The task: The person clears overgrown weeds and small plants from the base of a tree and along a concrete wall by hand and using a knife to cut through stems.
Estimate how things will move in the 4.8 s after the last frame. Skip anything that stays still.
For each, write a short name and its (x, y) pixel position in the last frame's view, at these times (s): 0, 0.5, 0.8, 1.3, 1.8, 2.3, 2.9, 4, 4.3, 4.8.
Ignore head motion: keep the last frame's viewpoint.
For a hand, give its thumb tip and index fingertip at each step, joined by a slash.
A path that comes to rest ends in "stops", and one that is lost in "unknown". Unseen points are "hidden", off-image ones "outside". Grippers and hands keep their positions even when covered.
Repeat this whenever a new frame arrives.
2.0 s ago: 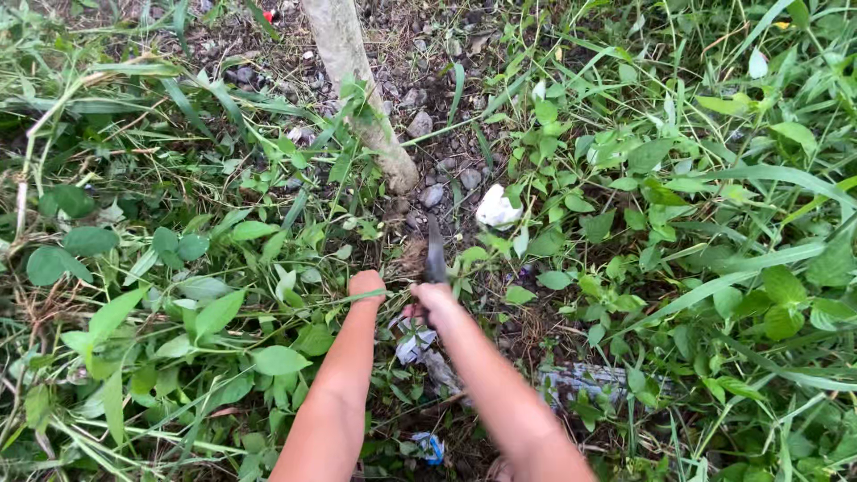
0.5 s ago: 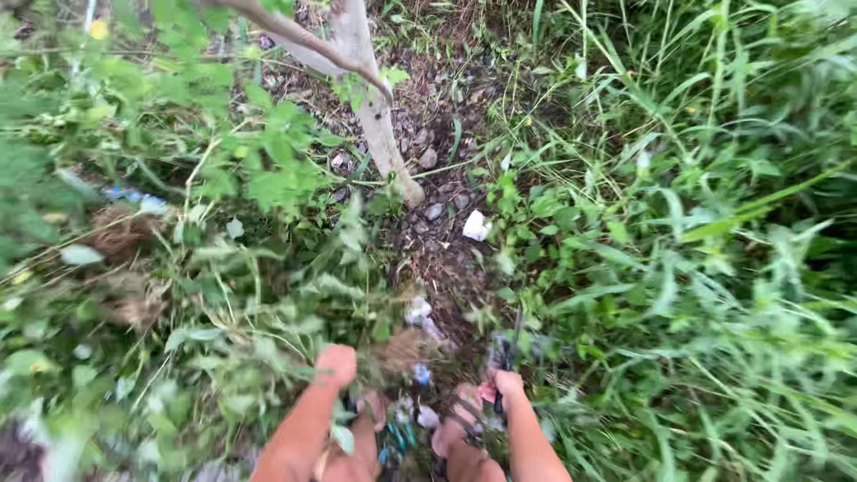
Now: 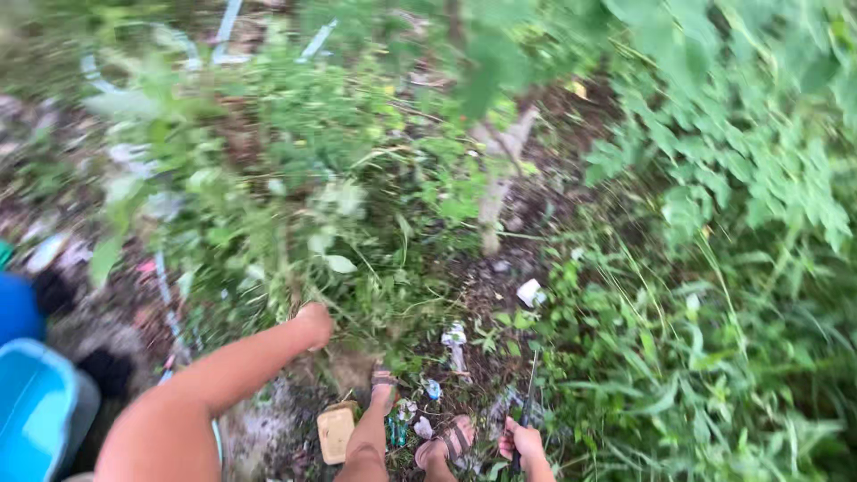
dark-handled knife: (528, 406) (474, 366) (407, 360) (375, 309) (397, 296) hidden hidden outside outside outside
large bunch of leafy weeds with roots: (274, 261) (243, 233) (236, 242) (112, 56) (211, 98) hidden hidden hidden hidden hidden
left hand: (318, 325)/(317, 325) (231, 247)/(230, 247) (236, 251)/(236, 251) (259, 243)/(259, 242) (334, 260)/(336, 256) (390, 379)/(391, 369) (466, 466)/(473, 455) outside outside outside
right hand: (502, 405)/(499, 421) (454, 365)/(459, 376) (387, 366)/(398, 371) (356, 313)/(368, 321) (384, 301)/(398, 302) outside outside outside outside outside

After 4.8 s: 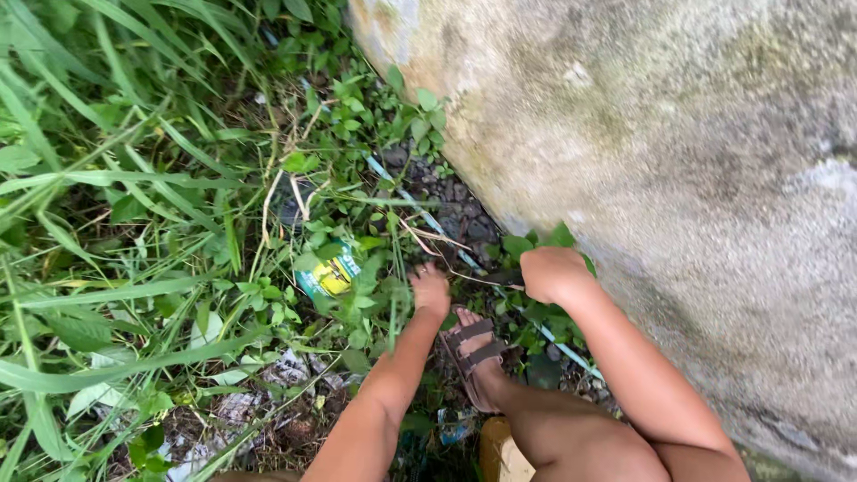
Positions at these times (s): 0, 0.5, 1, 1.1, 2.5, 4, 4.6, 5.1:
dark-handled knife: (502, 278) (554, 301) hidden hidden hidden (511, 314) (447, 204) (448, 317)
small bunch of leafy weeds and stems: (399, 305) (417, 309) (421, 307) (423, 306) (432, 282) (410, 317) (385, 299) (408, 335)
left hand: (443, 288)/(436, 271) (456, 287)/(448, 292) (466, 287)/(452, 296) (467, 287)/(459, 289) (462, 248)/(452, 255) (427, 291)/(423, 299) (409, 255)/(405, 245) (404, 309)/(401, 307)
right hand: (541, 281)/(542, 279) (587, 320)/(585, 316) (563, 336)/(549, 308) (569, 320)/(554, 301) (569, 321)/(551, 299) (533, 334)/(525, 308) (497, 243)/(494, 238) (496, 334)/(496, 332)

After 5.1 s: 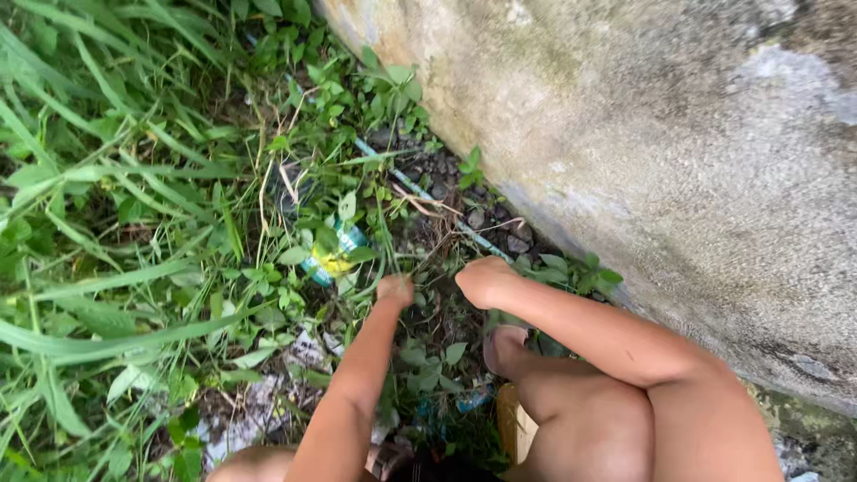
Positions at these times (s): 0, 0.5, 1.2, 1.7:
dark-handled knife: (439, 283) (451, 288) (454, 244) (456, 205)
small bunch of leafy weeds and stems: (416, 311) (424, 333) (336, 260) (368, 260)
left hand: (408, 285)/(405, 284) (408, 310)/(408, 312) (323, 278)/(321, 275) (345, 285)/(342, 287)
right hand: (488, 294)/(489, 293) (484, 303)/(479, 295) (455, 238)/(454, 232) (494, 227)/(482, 201)

